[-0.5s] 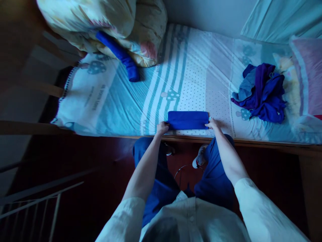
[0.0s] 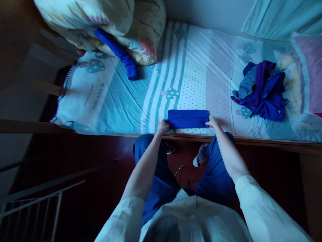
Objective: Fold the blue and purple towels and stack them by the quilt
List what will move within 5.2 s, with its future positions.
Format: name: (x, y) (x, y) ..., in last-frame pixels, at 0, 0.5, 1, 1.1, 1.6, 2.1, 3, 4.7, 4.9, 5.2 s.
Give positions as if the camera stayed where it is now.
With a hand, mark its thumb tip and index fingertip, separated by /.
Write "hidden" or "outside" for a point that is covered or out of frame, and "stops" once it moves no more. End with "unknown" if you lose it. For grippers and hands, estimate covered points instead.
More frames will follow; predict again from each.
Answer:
royal blue towel: (188, 119) (188, 119) (188, 119) (187, 123) (187, 122) (186, 121) (186, 122) (111, 53) (113, 52) (114, 48)
left hand: (168, 124)/(167, 123) (174, 128)/(173, 119) (170, 126)/(174, 120) (169, 130)/(174, 125) (167, 125)/(168, 119) (168, 121)/(166, 117) unknown
right hand: (204, 124)/(207, 123) (205, 127)/(204, 119) (204, 124)/(203, 119) (205, 128)/(202, 126) (206, 123)/(206, 119) (204, 120)/(207, 116) (205, 120)/(206, 116) (90, 50)/(101, 47) (85, 47)/(97, 45) (88, 45)/(99, 42)

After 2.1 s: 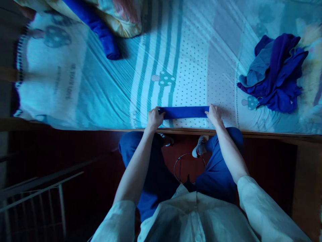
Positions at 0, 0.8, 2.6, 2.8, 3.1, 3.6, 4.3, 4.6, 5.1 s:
royal blue towel: (185, 112) (185, 113) (58, 9) (68, 8) (68, 2) (73, 8) (103, 30) stops
right hand: (206, 111)/(208, 107) (206, 111)/(208, 107) outside outside outside (48, 11)/outside (237, 100)/(239, 96) (253, 96)/(256, 90) (236, 84)/(235, 77)

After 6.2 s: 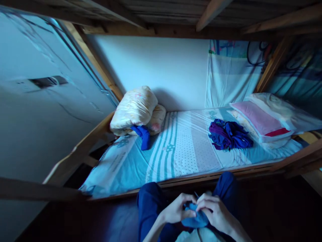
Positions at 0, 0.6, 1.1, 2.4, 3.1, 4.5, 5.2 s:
gray-blue embroidered towel: (194, 216) (197, 195) (179, 200) (169, 199) (165, 148) (175, 162) (174, 161)
left hand: (197, 216)/(196, 209) (164, 202)/(160, 201) (108, 218)/(111, 213) (51, 208)/(66, 208) (105, 147)/(106, 147) (139, 185)/(142, 186) (179, 171)/(179, 162)
right hand: (199, 206)/(195, 214) (239, 183)/(229, 180) (246, 179)/(235, 173) (246, 171)/(245, 172) (215, 134)/(213, 132) (220, 164)/(216, 164) (224, 141)/(223, 141)

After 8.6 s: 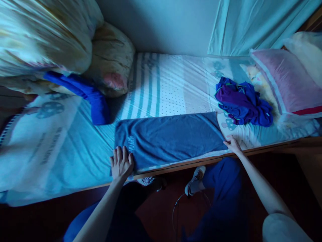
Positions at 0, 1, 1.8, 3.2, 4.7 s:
left hand: (131, 153)/(124, 146) (131, 155)/(124, 145) (130, 154)/(124, 145) (132, 139)/(125, 132) (175, 172)/(175, 166)
right hand: (224, 140)/(224, 137) (206, 120)/(208, 113) (208, 136)/(210, 128) (209, 125)/(211, 119) (201, 183)/(197, 180)

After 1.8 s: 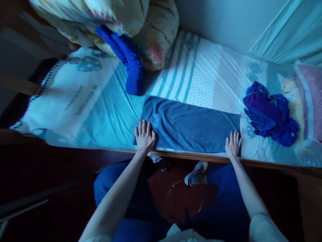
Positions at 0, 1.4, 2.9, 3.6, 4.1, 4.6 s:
left hand: (154, 131)/(149, 121) (158, 118)/(153, 109) (188, 160)/(188, 155) (193, 151)/(194, 150) stops
right hand: (227, 138)/(230, 130) (229, 127)/(232, 122) (208, 178)/(204, 174) (208, 161)/(204, 160) (194, 127)/(194, 129) (194, 150)/(193, 153)

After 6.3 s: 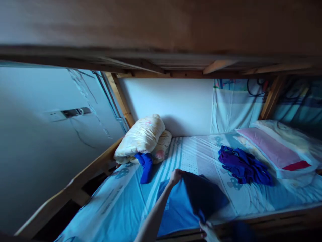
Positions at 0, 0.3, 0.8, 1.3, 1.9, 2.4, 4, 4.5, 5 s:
gray-blue embroidered towel: (189, 200) (196, 197) (197, 186) (196, 200) (198, 222) (193, 195) (192, 197) (192, 200) (192, 201)
left hand: (181, 174)/(184, 173) (178, 171)/(178, 170) (164, 161)/(164, 157) (157, 174)/(159, 171) (159, 199)/(158, 196) (170, 175)/(167, 175) (171, 223)/(171, 224) unknown
right hand: (199, 220)/(204, 226) (223, 193)/(224, 195) (228, 159)/(226, 153) (227, 168)/(226, 163) (230, 191)/(229, 187) (212, 166)/(214, 166) (216, 215)/(215, 216) (219, 226)/(215, 222) (209, 210)/(209, 208)

